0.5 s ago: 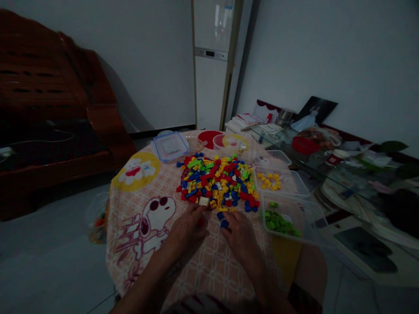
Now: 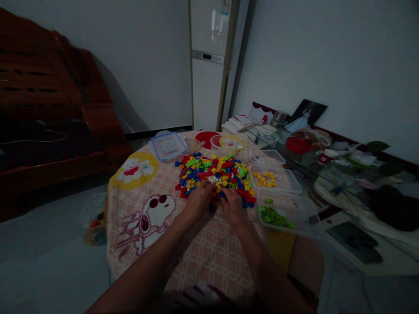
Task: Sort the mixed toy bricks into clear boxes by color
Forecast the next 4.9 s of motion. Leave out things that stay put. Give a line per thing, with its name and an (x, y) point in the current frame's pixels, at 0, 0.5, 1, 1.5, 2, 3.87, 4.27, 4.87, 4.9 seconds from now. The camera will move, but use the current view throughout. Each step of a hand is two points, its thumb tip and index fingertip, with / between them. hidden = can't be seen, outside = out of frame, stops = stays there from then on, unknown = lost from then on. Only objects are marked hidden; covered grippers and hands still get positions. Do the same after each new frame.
clear box of green bricks: (287, 215) (287, 215) (287, 213) (288, 213) (286, 212) (288, 204) stops
left hand: (209, 195)/(216, 189) (223, 180)/(228, 177) (224, 186)/(231, 184) (223, 186)/(230, 185) (222, 185)/(228, 184) (202, 176)/(209, 173) stops
right hand: (223, 199)/(217, 189) (227, 197)/(220, 194) (257, 209)/(253, 206) (261, 215)/(254, 210) (262, 217)/(256, 211) unknown

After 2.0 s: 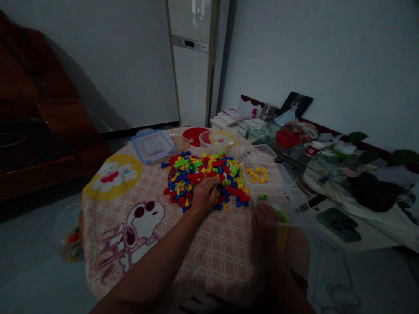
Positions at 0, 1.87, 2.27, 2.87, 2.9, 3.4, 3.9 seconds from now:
left hand: (215, 185)/(221, 184) (193, 177)/(200, 174) (194, 178)/(201, 175) (195, 178)/(202, 175) (195, 178)/(202, 175) (193, 177)/(199, 174) (174, 146)/(176, 143)

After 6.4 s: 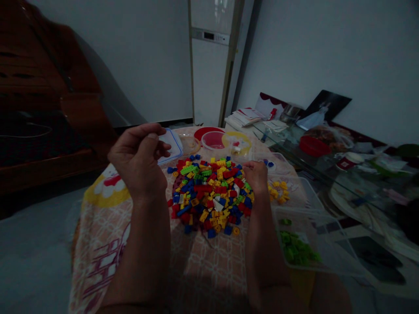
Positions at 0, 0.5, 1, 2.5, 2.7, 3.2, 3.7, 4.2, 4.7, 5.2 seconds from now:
left hand: (158, 137)/(158, 128) (160, 137)/(160, 129) (159, 137)/(159, 129) (210, 153)/(212, 149) (223, 167)/(225, 164) (223, 167)/(225, 165) (221, 165)/(225, 164) (220, 164)/(224, 162) (226, 166)/(229, 165) (225, 165)/(228, 163)
right hand: (243, 168)/(239, 168) (238, 176)/(237, 176) (240, 171)/(238, 169) (228, 170)/(228, 168) (226, 171)/(226, 169) (230, 172)/(228, 171) (229, 171)/(229, 170) (264, 161)/(269, 156) (254, 160)/(257, 152) (252, 161)/(254, 152)

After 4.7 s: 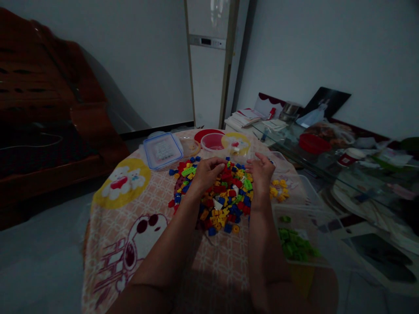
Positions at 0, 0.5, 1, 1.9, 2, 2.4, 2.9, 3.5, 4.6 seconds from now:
left hand: (224, 166)/(228, 165) (223, 165)/(226, 163) (222, 165)/(225, 163) (225, 166)/(227, 165) (225, 166)/(226, 166) (224, 166)/(226, 166) (223, 163)/(225, 162) (215, 158)/(217, 157) (210, 168)/(209, 173)
right hand: (252, 160)/(255, 152) (250, 160)/(252, 152) (248, 161)/(248, 153) (246, 162)/(245, 156) (246, 162)/(245, 156) (244, 162)/(243, 156) (245, 166)/(240, 162) (239, 168)/(230, 165) (218, 169)/(213, 167)

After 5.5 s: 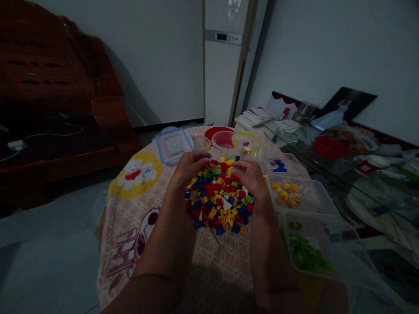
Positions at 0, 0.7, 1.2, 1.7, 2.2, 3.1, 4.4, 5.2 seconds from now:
left hand: (212, 161)/(211, 158) (196, 154)/(195, 154) (211, 157)/(210, 158) (241, 186)/(248, 181) (230, 177)/(236, 172) (229, 169)/(233, 167) (236, 173)/(239, 172) (230, 173)/(234, 168)
right hand: (232, 170)/(228, 167) (207, 183)/(201, 184) (256, 162)/(255, 156) (268, 163)/(266, 158) (254, 176)/(250, 177) (250, 181)/(246, 175) (258, 160)/(258, 155) (252, 185)/(244, 185)

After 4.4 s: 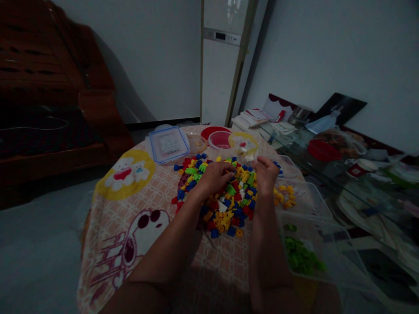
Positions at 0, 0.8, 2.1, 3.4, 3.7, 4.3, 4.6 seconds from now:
left hand: (232, 174)/(236, 173) (226, 173)/(231, 169) (228, 175)/(232, 169) (230, 174)/(232, 170) (234, 178)/(238, 175) (237, 187)/(243, 186) (231, 179)/(238, 176)
right hand: (254, 161)/(255, 156) (248, 186)/(241, 187) (241, 180)/(238, 180) (256, 162)/(255, 154) (255, 165)/(251, 161) (251, 170)/(247, 167) (248, 176)/(244, 175)

